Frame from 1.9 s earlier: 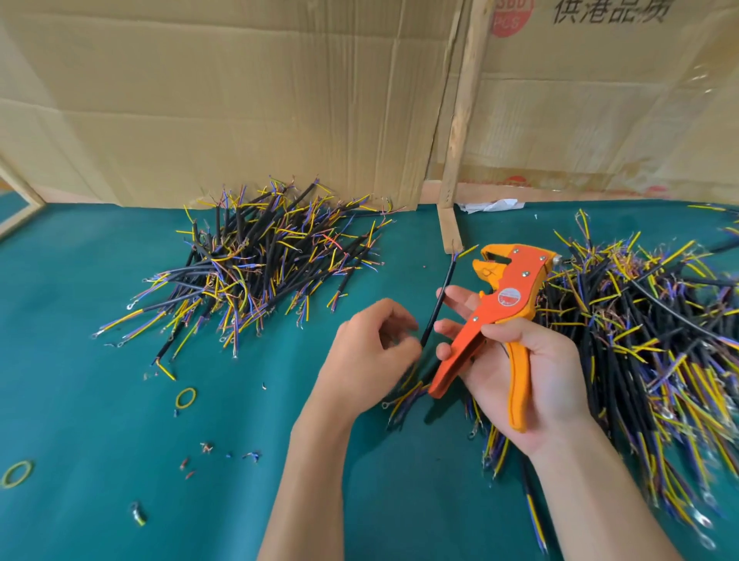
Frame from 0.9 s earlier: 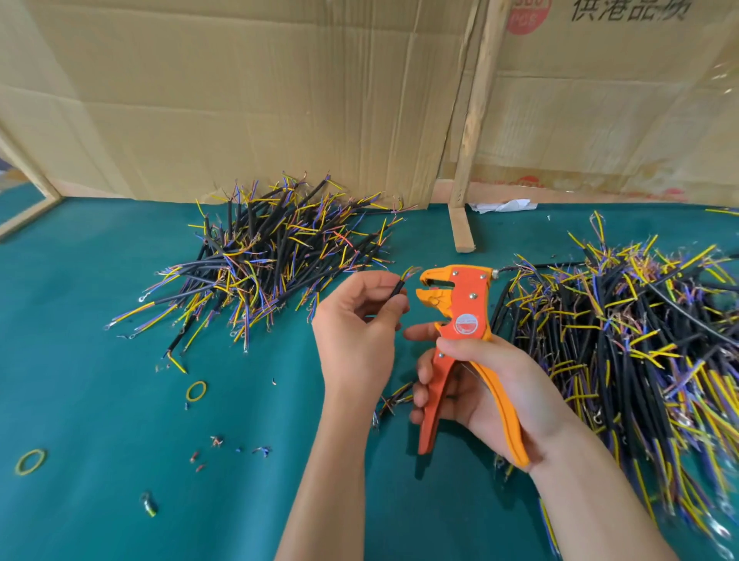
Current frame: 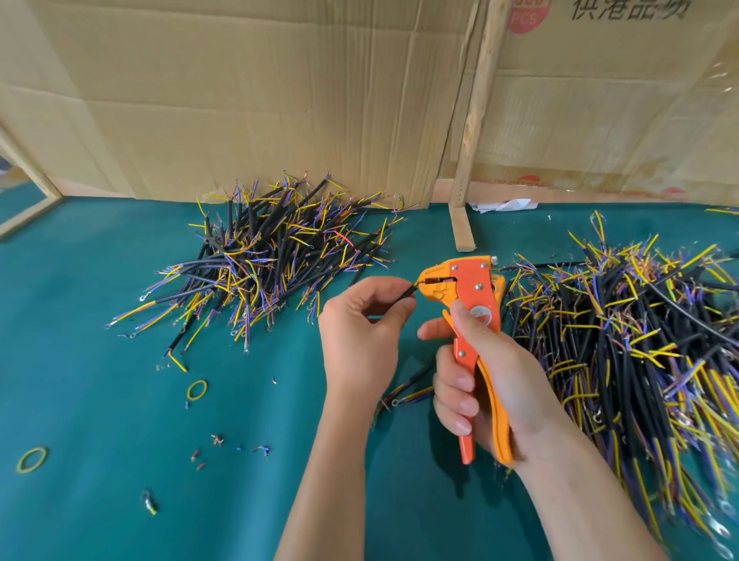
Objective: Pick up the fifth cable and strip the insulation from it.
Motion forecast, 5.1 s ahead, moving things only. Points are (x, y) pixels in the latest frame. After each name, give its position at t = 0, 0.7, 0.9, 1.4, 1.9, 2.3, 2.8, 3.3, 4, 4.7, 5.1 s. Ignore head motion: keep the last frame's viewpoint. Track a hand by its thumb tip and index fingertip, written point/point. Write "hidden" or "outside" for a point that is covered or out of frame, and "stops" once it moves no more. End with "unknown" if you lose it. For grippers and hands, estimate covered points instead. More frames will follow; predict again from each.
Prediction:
orange wire stripper: (477, 317) (472, 321) (472, 321) (472, 323) (486, 316) (481, 315) (471, 321) (469, 323) (470, 330) (489, 322) (527, 313)
black cable with colored wires: (403, 295) (399, 290) (402, 295) (412, 312) (401, 303) (405, 313) (398, 311) (384, 302) (393, 304) (408, 301) (439, 295)
left hand: (409, 304)/(413, 291) (397, 301)/(408, 290) (403, 304)/(412, 292) (415, 317)/(436, 279) (403, 309)/(416, 282) (410, 317)/(427, 283) (402, 317)/(418, 292) (390, 302)/(405, 306) (399, 309)/(416, 314) (411, 307)/(418, 323) (406, 314)/(405, 328)
right hand: (450, 302)/(410, 331) (440, 328)/(414, 324) (438, 332)/(417, 329) (436, 333)/(418, 327) (450, 359)/(429, 312) (452, 351)/(426, 305) (448, 362)/(416, 315) (443, 352)/(409, 318) (444, 360)/(410, 339) (446, 322)/(417, 322) (480, 311)/(462, 293)

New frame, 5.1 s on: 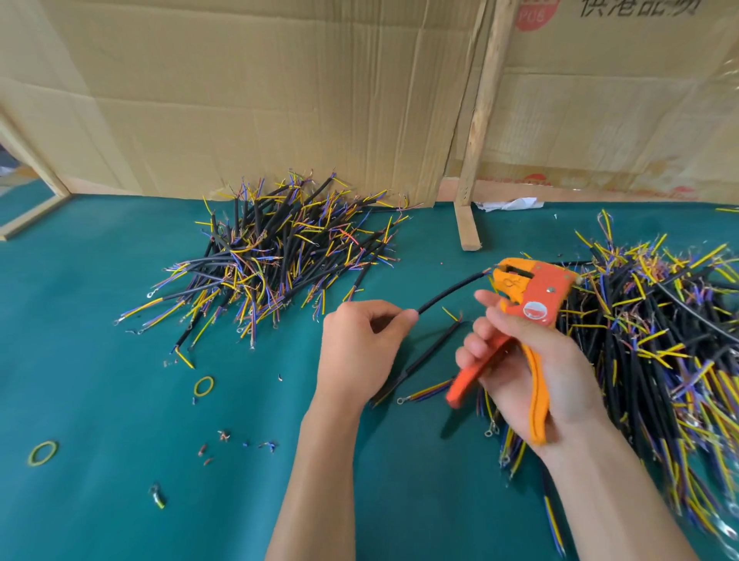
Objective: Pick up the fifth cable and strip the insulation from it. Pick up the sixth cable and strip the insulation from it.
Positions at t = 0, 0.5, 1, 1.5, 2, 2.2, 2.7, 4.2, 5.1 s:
orange wire stripper: (533, 312) (528, 304) (494, 308) (501, 307) (528, 300) (500, 305) (513, 303) (463, 322) (490, 313)
black cable with colored wires: hidden hidden (368, 292) (424, 343) (457, 331) (448, 327) (433, 314) (385, 289) (397, 291)
left hand: (411, 312)/(411, 326) (337, 321)/(331, 302) (371, 307)/(372, 287) (412, 359)/(424, 345) (432, 352)/(445, 348) (442, 329)/(449, 344) (418, 337)/(420, 333) (383, 299)/(405, 280) (396, 300)/(414, 282)
right hand: (487, 309)/(469, 292) (504, 319)/(480, 287) (464, 341)/(451, 296) (482, 332)/(454, 293) (518, 323)/(473, 282) (487, 334)/(450, 292) (501, 325)/(461, 288) (423, 363)/(408, 343) (423, 326)/(450, 344)

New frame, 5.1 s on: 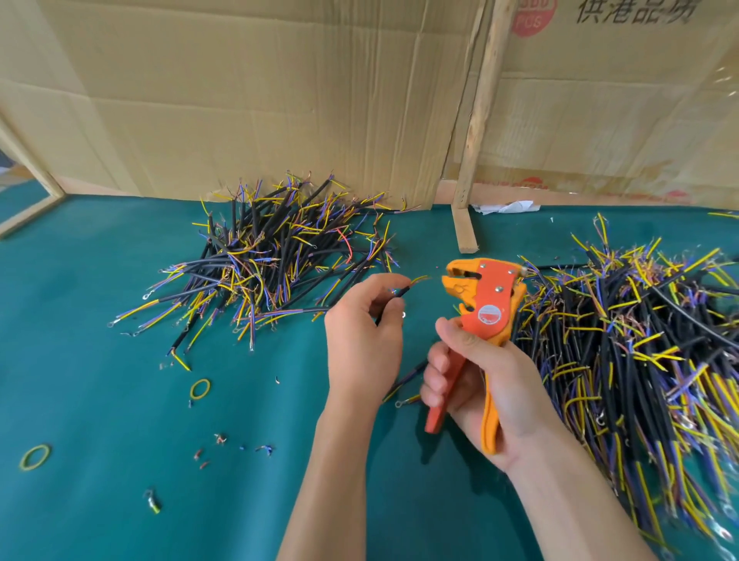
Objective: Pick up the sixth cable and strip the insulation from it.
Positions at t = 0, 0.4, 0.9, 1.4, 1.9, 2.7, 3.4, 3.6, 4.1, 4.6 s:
orange wire stripper: (487, 316) (460, 322) (460, 325) (519, 307) (480, 313) (490, 307) (484, 309) (483, 309) (469, 315) (471, 321)
black cable with colored wires: (395, 294) (395, 290) (399, 294) (438, 291) hidden hidden hidden hidden hidden hidden
black cable with colored wires: (314, 310) (314, 310) (314, 310) (314, 310) (359, 319) (408, 297) (425, 303) (425, 303) (418, 298) (405, 290)
left hand: (394, 303)/(412, 285) (389, 301)/(404, 285) (389, 306)/(410, 290) (416, 316)/(428, 309) (340, 320)/(346, 306) (397, 323)/(408, 303) (416, 309)/(426, 306) (414, 307)/(426, 308) (406, 302)/(418, 304) (392, 294)/(405, 298)
right hand: (421, 329)/(448, 346) (419, 353)/(408, 344) (417, 355)/(412, 351) (478, 294)/(474, 319) (442, 343)/(420, 319) (461, 325)/(452, 286) (460, 328)/(431, 291) (462, 328)/(432, 291) (449, 336)/(424, 300) (437, 337)/(414, 318)

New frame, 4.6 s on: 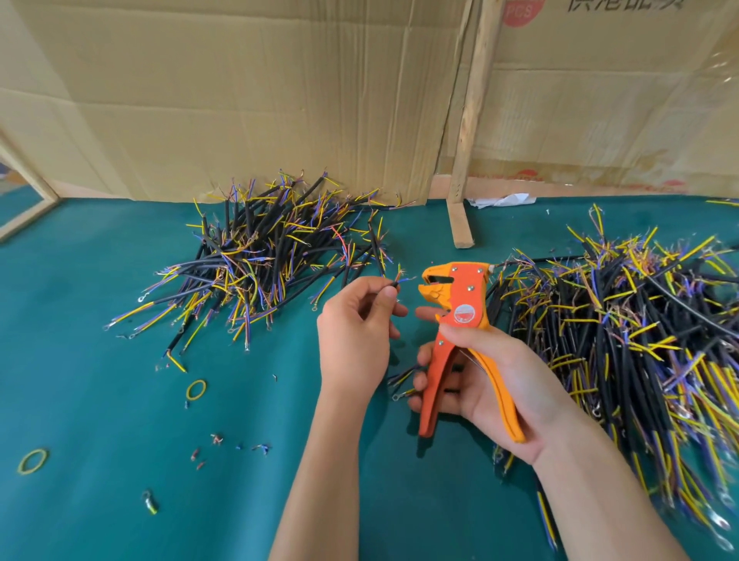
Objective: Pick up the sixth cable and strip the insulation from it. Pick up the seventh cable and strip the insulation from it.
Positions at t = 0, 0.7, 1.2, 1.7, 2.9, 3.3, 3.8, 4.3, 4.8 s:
orange wire stripper: (464, 316) (479, 310) (460, 318) (461, 321) (519, 296) (477, 301) (528, 290) (516, 291) (482, 307)
black cable with colored wires: hidden hidden hidden hidden hidden hidden (441, 314) (424, 305) (393, 290)
left hand: (386, 291)/(398, 294) (396, 299)/(407, 294) (389, 302)/(396, 293) (393, 305)/(402, 296) (360, 310)/(371, 295) (320, 308)/(327, 312) (416, 324)/(418, 329) (407, 317)/(414, 313) (398, 296)/(406, 286)
right hand: (430, 332)/(408, 314) (441, 307)/(446, 340) (424, 348)/(409, 345) (421, 350)/(413, 346) (488, 299)/(459, 291) (436, 330)/(435, 310) (496, 311)/(461, 285) (487, 321)/(449, 284) (450, 311)/(420, 298)

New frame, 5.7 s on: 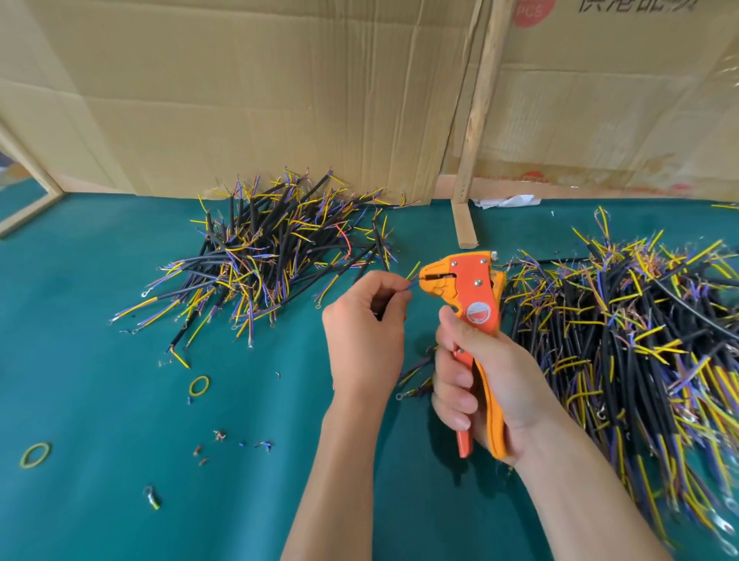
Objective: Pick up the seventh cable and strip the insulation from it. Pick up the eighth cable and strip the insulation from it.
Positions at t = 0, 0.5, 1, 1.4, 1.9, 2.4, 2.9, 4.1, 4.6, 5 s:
orange wire stripper: (477, 313) (466, 312) (459, 322) (475, 309) (512, 303) (480, 309) (473, 309) (475, 310) (496, 305) (480, 311)
black cable with colored wires: (390, 294) (382, 285) (386, 289) (402, 290) (423, 311) (423, 311) hidden hidden hidden hidden
black cable with colored wires: hidden hidden hidden hidden hidden hidden hidden (405, 304) (434, 310) (398, 279)
left hand: (402, 295)/(408, 291) (384, 290)/(395, 284) (388, 289)/(397, 288) (391, 300)/(400, 287) (370, 316)/(371, 300) (341, 294)/(338, 279) (392, 294)/(393, 332) (408, 317)/(404, 308) (437, 324)/(438, 310) (395, 289)/(406, 291)
right hand: (437, 311)/(455, 349) (438, 343)/(416, 310) (426, 353)/(401, 325) (440, 315)/(419, 326) (473, 313)/(447, 295) (454, 321)/(427, 308) (455, 323)/(414, 308) (453, 325)/(425, 306) (474, 321)/(440, 289) (462, 307)/(427, 292)

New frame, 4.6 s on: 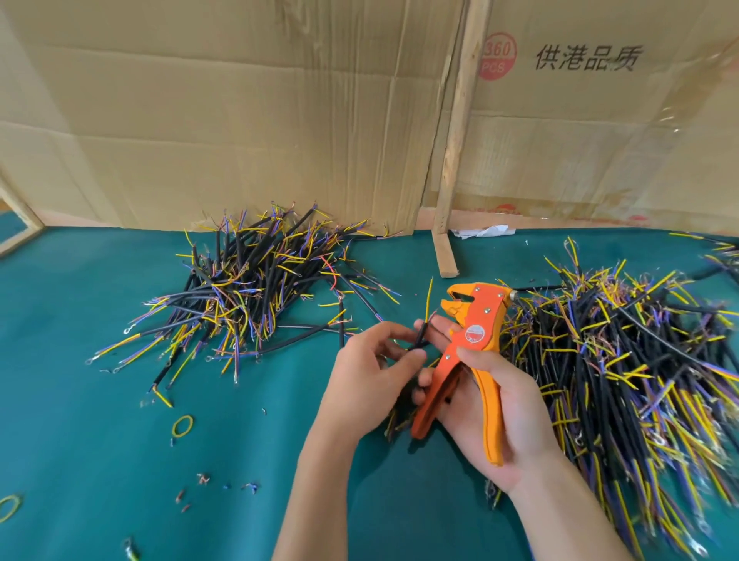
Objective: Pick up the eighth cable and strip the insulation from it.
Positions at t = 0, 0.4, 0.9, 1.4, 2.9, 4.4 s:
orange wire stripper: (475, 337) (460, 342) (449, 350) (468, 344) (467, 340) (511, 330)
black cable with colored wires: (417, 341) (382, 312) (384, 315) (395, 323) hidden hidden
black cable with colored wires: hidden hidden hidden hidden (339, 342) (414, 330)
left hand: (421, 355)/(421, 342) (379, 321)/(390, 324) (375, 320)/(389, 316) (387, 328)/(400, 323) (341, 344)/(326, 343) (391, 340)/(404, 338)
right hand: (454, 353)/(422, 321) (442, 340)/(410, 325) (412, 390)/(393, 345) (422, 356)/(399, 346) (438, 356)/(409, 339) (475, 345)/(447, 312)

